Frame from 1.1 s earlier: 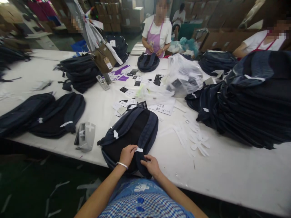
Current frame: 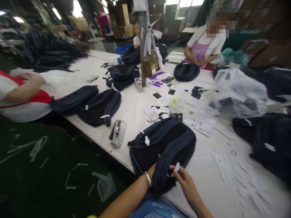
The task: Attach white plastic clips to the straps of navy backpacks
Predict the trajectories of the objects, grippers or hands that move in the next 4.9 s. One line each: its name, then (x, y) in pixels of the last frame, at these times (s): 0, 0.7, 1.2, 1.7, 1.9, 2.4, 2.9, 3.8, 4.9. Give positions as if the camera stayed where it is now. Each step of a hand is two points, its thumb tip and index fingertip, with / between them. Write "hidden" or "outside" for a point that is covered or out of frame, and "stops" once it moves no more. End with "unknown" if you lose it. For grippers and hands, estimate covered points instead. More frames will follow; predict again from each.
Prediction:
navy backpack: (161, 151) (164, 150) (164, 149) (165, 148) (165, 148) (165, 149) (164, 150) (161, 147) (167, 154)
white plastic strap clip: (177, 168) (170, 168) (169, 173) (168, 177) hidden hidden hidden hidden hidden
left hand: (163, 156)/(170, 164) (166, 170)/(166, 166) (168, 174)/(167, 171) (167, 172)/(167, 168) (170, 177)/(168, 171) (171, 179)/(168, 174) (175, 181)/(173, 175) (174, 175)/(171, 169) (182, 183)/(179, 174)
right hand: (175, 170)/(171, 165) (175, 176)/(172, 171) (173, 176)/(171, 172) (173, 178)/(171, 171) (173, 176)/(170, 170) (173, 177)/(170, 172) (176, 182)/(172, 175) (229, 187)/(223, 185) (182, 174)/(179, 177)

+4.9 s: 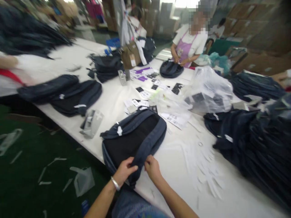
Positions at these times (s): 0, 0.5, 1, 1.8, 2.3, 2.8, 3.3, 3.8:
navy backpack: (133, 142) (134, 143) (134, 143) (132, 143) (140, 141) (137, 141) (134, 142) (134, 140)
white plastic strap clip: hidden hidden (128, 162) (129, 165) (132, 168) stops

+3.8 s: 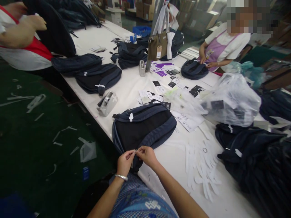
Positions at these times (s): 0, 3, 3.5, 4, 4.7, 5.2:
white plastic strap clip: (136, 151) hidden (138, 154) (139, 154) (140, 153) (147, 154)

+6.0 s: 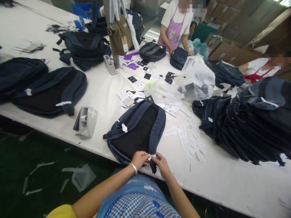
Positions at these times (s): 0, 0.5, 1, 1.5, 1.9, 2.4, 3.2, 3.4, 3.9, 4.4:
white plastic strap clip: (125, 128) (125, 128) (125, 128) (125, 128) (125, 128) (125, 128) (125, 129) (126, 129) (129, 133) (126, 141)
left hand: (153, 155)/(150, 158) (125, 131)/(126, 133) (150, 160)/(148, 158) (152, 159)/(149, 161) (149, 158)/(147, 160) (150, 156)/(149, 155) (128, 131)/(129, 128) (126, 132)/(128, 123) (126, 133)/(130, 127) (120, 134)/(119, 133)
right hand: (152, 156)/(152, 154) (154, 148)/(153, 145) (151, 159)/(153, 155) (153, 159)/(153, 157) (152, 158)/(152, 157) (156, 160)/(158, 156) (140, 147)/(139, 144) (129, 136)/(129, 132) (130, 136)/(130, 135) (135, 141)/(139, 135)

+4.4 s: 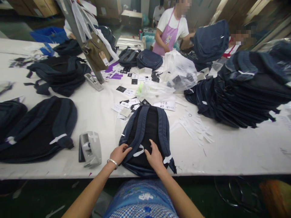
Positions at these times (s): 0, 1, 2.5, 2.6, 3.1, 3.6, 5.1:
navy backpack: (145, 140) (146, 140) (150, 144) (149, 144) (150, 145) (149, 146) (147, 130)
white plastic strap clip: (139, 152) (139, 152) (149, 149) (147, 149) (142, 158) (131, 150) (130, 156)
left hand: (130, 147)/(129, 146) (130, 146)/(132, 143) (135, 158)/(136, 152) (134, 158)/(136, 151) (133, 159)/(136, 152) (134, 159)/(132, 151) (134, 155)/(131, 151)
right hand: (147, 149)/(149, 142) (131, 145)/(130, 142) (152, 149)/(150, 147) (150, 150)/(149, 146) (140, 154)/(142, 153) (134, 161)/(132, 157) (133, 159)/(129, 154)

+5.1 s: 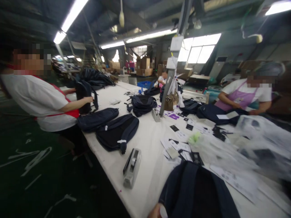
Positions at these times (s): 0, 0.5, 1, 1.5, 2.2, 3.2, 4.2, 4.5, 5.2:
navy backpack: (198, 194) outside outside outside outside outside outside outside outside
white plastic strap clip: (163, 211) (164, 212) (166, 214) (168, 217) outside outside outside outside outside
left hand: (168, 214)/(165, 204) outside/(165, 212) (166, 217)/(166, 216) (167, 216)/(167, 213) (166, 213)/(161, 203) outside/(172, 216) outside/(169, 216) (171, 215)/(166, 216) (172, 215)/(167, 216)
right hand: (168, 217)/(165, 205) outside (169, 217)/outside (168, 216)/outside outside outside outside outside outside

